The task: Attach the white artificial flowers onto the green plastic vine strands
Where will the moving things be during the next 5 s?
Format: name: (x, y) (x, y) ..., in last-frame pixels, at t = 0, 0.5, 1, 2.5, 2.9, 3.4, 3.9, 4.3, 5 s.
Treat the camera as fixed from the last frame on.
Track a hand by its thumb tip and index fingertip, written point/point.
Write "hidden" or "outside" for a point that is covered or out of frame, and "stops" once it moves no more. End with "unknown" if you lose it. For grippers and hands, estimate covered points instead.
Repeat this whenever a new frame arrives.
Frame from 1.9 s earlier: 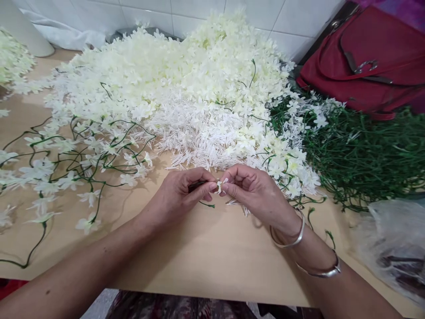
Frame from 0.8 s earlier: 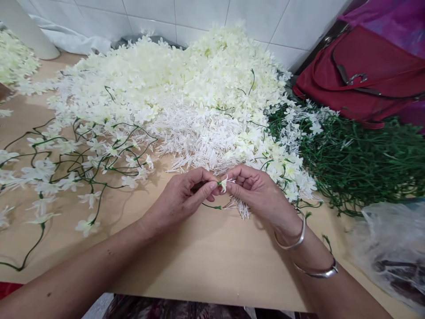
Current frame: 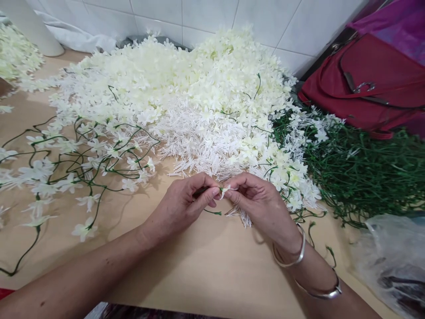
green plastic vine strand: (209, 211) (208, 212) (209, 212) (210, 214) (213, 213) (214, 208) (214, 211) (213, 215) (195, 208)
white artificial flower: (224, 191) (222, 193) (224, 193) (226, 198) (227, 191) (228, 189) (228, 192) (227, 198) (226, 220)
left hand: (219, 190)/(219, 196) (218, 191)/(218, 198) (220, 193)/(218, 200) (221, 195)/(220, 202) (220, 190)/(221, 198) (220, 190)/(220, 194) (221, 192)/(220, 198) (223, 196)/(220, 206) (218, 193)/(211, 199)
right hand: (222, 191)/(227, 193) (220, 191)/(226, 194) (222, 189)/(227, 194) (224, 192)/(226, 195) (225, 189)/(227, 187) (228, 187)/(226, 181) (228, 191)/(229, 191) (226, 194)/(229, 197) (237, 176)/(227, 164)

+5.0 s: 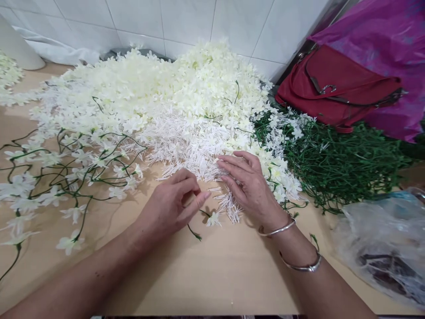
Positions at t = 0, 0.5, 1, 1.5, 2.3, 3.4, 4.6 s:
green plastic vine strand: (190, 226) (190, 226) (190, 226) (190, 226) (190, 222) (198, 212) (197, 210)
white artificial flower: (213, 219) (213, 219) (213, 219) (213, 219) (213, 219) (223, 207) (215, 211)
white artificial flower: hidden (196, 177) (200, 171) (213, 182) (231, 175) (232, 176) (212, 191)
left hand: (206, 193)/(199, 200) (197, 176)/(194, 176) (201, 168)/(195, 172) (208, 187)/(208, 185) (206, 243)/(206, 230) (213, 197)/(211, 192) (211, 190)/(208, 194)
right hand: (223, 176)/(213, 165) (214, 189)/(212, 190) (216, 184)/(218, 188) (215, 185)/(218, 191) (227, 176)/(233, 178) (229, 175)/(235, 176) (209, 188)/(215, 189)

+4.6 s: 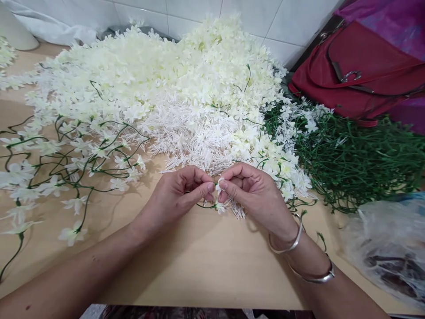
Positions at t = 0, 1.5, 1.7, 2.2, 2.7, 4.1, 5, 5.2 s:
green plastic vine strand: (202, 205) (203, 203) (202, 205) (202, 210) (204, 211) (163, 195) (164, 191) (23, 153)
white artificial flower: (220, 206) (222, 204) (223, 204) (220, 211) (224, 210) (173, 197) (147, 179) outside
white artificial flower: (218, 186) (220, 183) (219, 183) (217, 186) (219, 185) (192, 167) (194, 204) (61, 160)
left hand: (217, 184)/(213, 188) (216, 184)/(214, 187) (215, 186)/(214, 189) (215, 188)/(214, 194) (215, 188)/(212, 191) (192, 170)/(184, 175) (174, 174)/(180, 181) (139, 127)/(155, 146)
right hand: (216, 183)/(222, 184) (220, 185)/(223, 178) (218, 185)/(223, 181) (213, 190)/(221, 190) (221, 187)/(218, 178) (207, 206)/(208, 200) (234, 165)/(233, 171) (233, 166)/(229, 170)

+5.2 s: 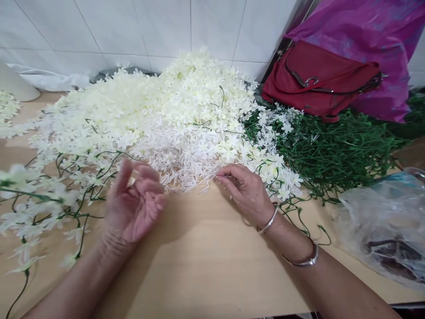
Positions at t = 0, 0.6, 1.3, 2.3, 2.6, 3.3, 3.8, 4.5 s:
white artificial flower: hidden hidden (181, 164) (208, 186) (211, 186) (216, 181) (212, 187) (213, 190)
left hand: (129, 156)/(144, 170) (176, 170)/(173, 162) (180, 166)/(181, 164) (205, 188)/(210, 184) (202, 192)/(209, 186) (195, 173)/(194, 163) (212, 133)/(219, 129) (217, 120)/(217, 122)
right hand: (219, 176)/(217, 180) (218, 180)/(210, 180) (217, 181)/(217, 187) (212, 188)/(214, 192) (213, 187)/(211, 180) (216, 182)/(221, 182) (219, 187)/(217, 194) (217, 188)/(215, 197)

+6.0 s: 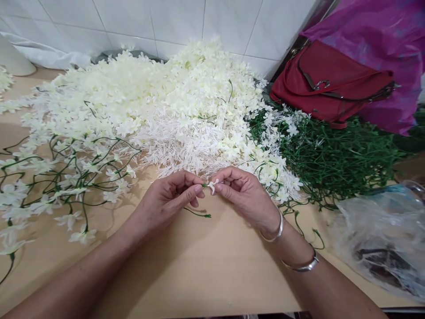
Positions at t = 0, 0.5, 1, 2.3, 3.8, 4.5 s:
green plastic vine strand: (195, 212) (195, 215) (193, 219) (192, 216) (193, 216) (193, 225)
white artificial flower: (212, 185) (209, 187) (204, 192) stops
left hand: (205, 187)/(204, 189) (207, 190)/(204, 195) (204, 192)/(203, 199) (202, 190)/(202, 195) stops
right hand: (213, 185)/(215, 184) (208, 189)/(213, 187) (205, 191)/(208, 193) (206, 189)/(211, 191) (207, 188)/(209, 189) (207, 189)/(207, 188)

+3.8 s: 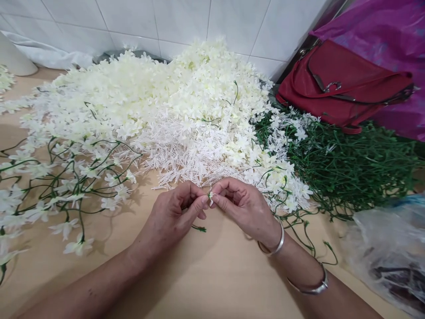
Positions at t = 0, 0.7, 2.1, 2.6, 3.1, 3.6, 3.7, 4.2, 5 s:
green plastic vine strand: (195, 227) (195, 237) (187, 236) stops
white artificial flower: (211, 198) (208, 198) (223, 225) (223, 225) (223, 225) (223, 225) (223, 225) (223, 225) hidden
white artificial flower: hidden hidden (206, 190) (199, 187) (198, 184) (199, 181) (200, 183) (198, 185) (213, 190)
white plastic stamen: hidden hidden hidden (224, 177) (227, 177) (228, 174) (229, 176) (227, 182) (214, 195)
left hand: (206, 199)/(203, 203) (206, 201)/(202, 206) (207, 191)/(205, 182) (202, 184)/(198, 185) (201, 182)/(196, 180) (199, 181)/(195, 179) (201, 182)/(197, 179) (202, 181)/(194, 181) (208, 192)/(208, 192)
right hand: (210, 197)/(212, 197) (211, 198)/(210, 196) (220, 191)/(211, 190) (232, 176)/(229, 182) (233, 176)/(228, 176) (233, 176)/(225, 169) (233, 176)/(226, 173) (231, 180)/(223, 180) (215, 199)/(225, 220)

